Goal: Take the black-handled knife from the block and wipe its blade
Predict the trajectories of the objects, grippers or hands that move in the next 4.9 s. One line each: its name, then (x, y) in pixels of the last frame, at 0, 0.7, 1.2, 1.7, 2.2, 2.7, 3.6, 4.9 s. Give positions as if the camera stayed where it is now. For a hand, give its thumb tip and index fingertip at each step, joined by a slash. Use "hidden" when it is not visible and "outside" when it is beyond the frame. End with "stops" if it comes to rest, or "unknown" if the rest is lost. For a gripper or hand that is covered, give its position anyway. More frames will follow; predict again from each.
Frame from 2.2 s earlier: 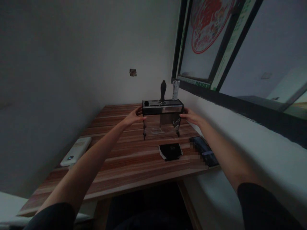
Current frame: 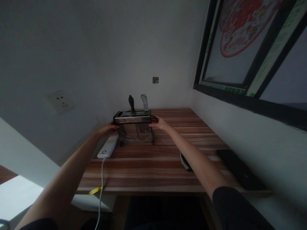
black cloth with white edges: (185, 163) (185, 163) (195, 162) (184, 158) (141, 153) (133, 156) stops
left hand: (120, 127)/(122, 120) (136, 126)/(138, 122) (186, 158)/(186, 155) (174, 152)/(175, 149) (136, 146)/(134, 143) (128, 151)/(125, 147) (174, 152)/(173, 148) (167, 151)/(169, 154)
right hand: (149, 126)/(148, 117) (180, 131)/(178, 129) (202, 158)/(202, 157) (193, 155)/(193, 151) (148, 152)/(150, 146) (140, 155)/(141, 149) (169, 140)/(169, 148) (166, 143)/(168, 151)

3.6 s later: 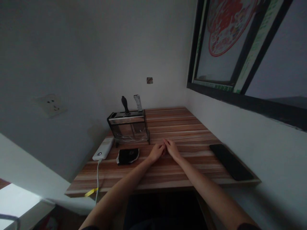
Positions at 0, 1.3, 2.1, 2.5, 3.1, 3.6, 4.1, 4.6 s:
left hand: (169, 149)/(168, 146) (162, 149)/(164, 152) stops

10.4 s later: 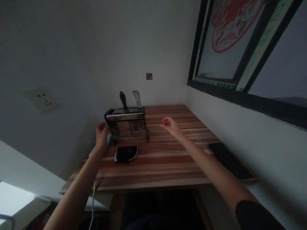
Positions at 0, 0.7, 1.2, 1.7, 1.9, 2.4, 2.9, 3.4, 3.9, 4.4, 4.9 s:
clear knife block with black frame: (127, 123) (127, 123) (127, 124) (133, 121) (140, 118) (159, 122) (162, 126) stops
black-handled knife (thin steel rod): (125, 105) (125, 105) (124, 105) (132, 102) (139, 98) (157, 101) (161, 106) stops
left hand: (108, 126)/(105, 123) (116, 129)/(117, 123) (117, 126)/(118, 123) unknown
right hand: (159, 125)/(162, 122) (142, 129)/(142, 116) (142, 128)/(141, 117) (148, 126)/(147, 115) (156, 123)/(154, 112) (175, 126)/(171, 114) (178, 129)/(174, 119) (178, 130)/(174, 120) (179, 129)/(176, 120) (166, 148)/(166, 150) (135, 150)/(136, 149)

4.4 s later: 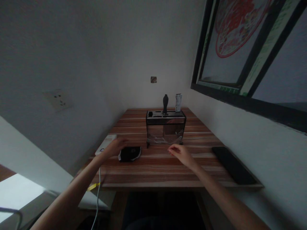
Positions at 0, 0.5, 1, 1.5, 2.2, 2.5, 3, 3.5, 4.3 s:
black cloth with white edges: (130, 153) (129, 154) (131, 155) (159, 154) (172, 158) stops
left hand: (127, 144)/(129, 141) (125, 151)/(127, 146) (126, 151)/(127, 149) (150, 150)/(151, 149) (164, 153)/(164, 151) (163, 154)/(162, 151) (163, 155)/(164, 153) (170, 123)/(174, 123) (167, 111)/(167, 114)
right hand: (169, 149)/(169, 151) (138, 149)/(140, 149) (141, 151)/(140, 148) (167, 147)/(168, 145) (180, 153)/(179, 149) (179, 154)/(178, 150) stops

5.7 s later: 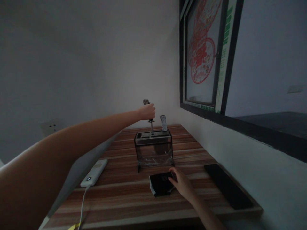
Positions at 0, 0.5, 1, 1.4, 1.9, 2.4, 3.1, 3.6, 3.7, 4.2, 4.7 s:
black cloth with white edges: (162, 183) (161, 184) (161, 184) (162, 184) (162, 184) (167, 185) (156, 193) (153, 197) (152, 196) (155, 199) (160, 197)
black-handled knife (thin steel rod): (151, 122) (146, 109) (141, 105) (140, 129) (158, 184) (158, 180) (155, 180) (159, 181) (159, 181) (163, 182) (168, 182)
left hand: (151, 115)/(149, 118) (145, 99)/(142, 101) (130, 98)/(124, 96) (131, 149)/(124, 156) (159, 220)/outside (159, 215)/(159, 226) (155, 213)/(156, 222) (158, 217)/(158, 228) (157, 218)/(159, 225) (156, 222)/(160, 221) (159, 224)/(162, 219)
right hand: (171, 178)/(169, 173) (171, 178)/(169, 172) (171, 178)/(168, 172) (171, 177)/(169, 171) (168, 178)/(169, 173) (166, 184)/(167, 178) (171, 181)/(158, 188) (158, 210)/(154, 192) (155, 212)/(153, 188) (150, 206)/(153, 187) (155, 199)/(158, 186)

